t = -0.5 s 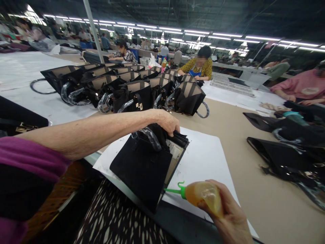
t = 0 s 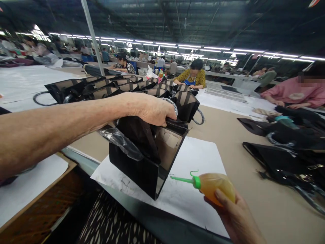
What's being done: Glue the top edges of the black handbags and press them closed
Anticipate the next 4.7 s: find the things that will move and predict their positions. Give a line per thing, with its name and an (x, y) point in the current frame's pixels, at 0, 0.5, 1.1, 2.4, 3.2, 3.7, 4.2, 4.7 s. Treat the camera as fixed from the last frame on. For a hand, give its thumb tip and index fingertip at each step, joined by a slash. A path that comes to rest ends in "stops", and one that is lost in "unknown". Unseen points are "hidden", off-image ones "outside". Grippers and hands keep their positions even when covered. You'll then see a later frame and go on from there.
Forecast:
glue squeeze bottle with green nozzle: (216, 188) (193, 168) (186, 167) (183, 179) (181, 190) (178, 209) (181, 195) (184, 187)
black handbag with beige side panels: (147, 150) (139, 164) (134, 171) (129, 181) (127, 185) (127, 186) (126, 188) (128, 184)
left hand: (162, 123)/(168, 128) (150, 146)/(154, 143) (146, 153)/(151, 149) (141, 168)/(149, 160) stops
right hand: (216, 186)/(212, 176) (192, 170)/(198, 160) (184, 168)/(189, 160) (182, 178)/(184, 172) (181, 189)/(182, 183) (176, 209)/(178, 199) (179, 195)/(185, 186) (181, 187)/(186, 179)

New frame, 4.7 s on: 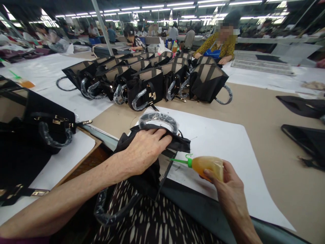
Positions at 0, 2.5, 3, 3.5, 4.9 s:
glue squeeze bottle with green nozzle: (207, 168) hidden hidden (298, 122) (271, 108)
black handbag with beige side panels: (150, 161) (157, 137) (175, 133) (183, 139) (187, 153)
left hand: (161, 146)/(167, 140) (166, 119)/(173, 116) (190, 172)/(186, 181) (206, 185)/(207, 170) (201, 131)/(180, 123)

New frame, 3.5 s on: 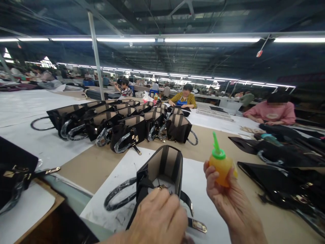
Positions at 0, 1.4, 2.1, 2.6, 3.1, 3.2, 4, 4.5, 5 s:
glue squeeze bottle with green nozzle: (221, 168) (203, 161) (211, 161) (225, 183) (209, 182) (206, 180) (197, 174) (197, 180) (198, 181)
black handbag with beige side panels: (158, 186) (164, 203) (166, 198) (125, 205) (128, 204) stops
left hand: (179, 241)/(179, 221) (173, 177)/(158, 167) (161, 160)/(164, 160) (154, 166)/(155, 164) (156, 173)/(156, 172) (155, 174)/(156, 172) (156, 175)/(156, 171) (162, 166)/(160, 164) (157, 174)/(159, 172)
right hand: (227, 168)/(212, 160) (208, 155)/(197, 153) (217, 153)/(203, 151) (221, 180)/(221, 168) (205, 189)/(214, 170) (203, 185)/(212, 169) (195, 177)/(201, 165) (195, 185)/(201, 170) (196, 185)/(200, 171)

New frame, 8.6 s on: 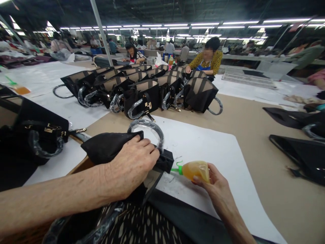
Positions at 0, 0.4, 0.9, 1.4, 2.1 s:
glue squeeze bottle with green nozzle: (196, 171) (196, 175) (197, 181) (194, 189) (196, 206)
black handbag with beige side panels: (129, 166) (128, 171) (128, 172) (127, 175) (126, 178)
left hand: (145, 167)/(153, 159) (145, 170)/(151, 163) (147, 168)/(151, 163) (146, 170)/(150, 165) (145, 173)/(149, 167)
right hand: (195, 174)/(197, 165) (197, 177)/(196, 168) (196, 183)/(193, 173) (193, 191)/(190, 180) (194, 208)/(190, 192)

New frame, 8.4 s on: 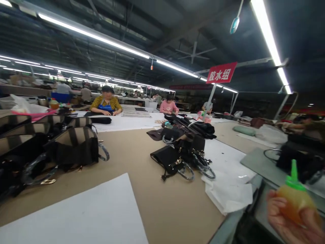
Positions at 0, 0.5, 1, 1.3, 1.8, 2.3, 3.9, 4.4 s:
glue squeeze bottle with green nozzle: hidden (224, 157) (225, 157) (229, 170) (229, 172) (229, 174) (228, 174) (225, 174)
black handbag with gold clasp: (192, 146) (192, 146) (192, 146) (192, 146) (193, 148) (191, 148) (156, 158) (152, 151)

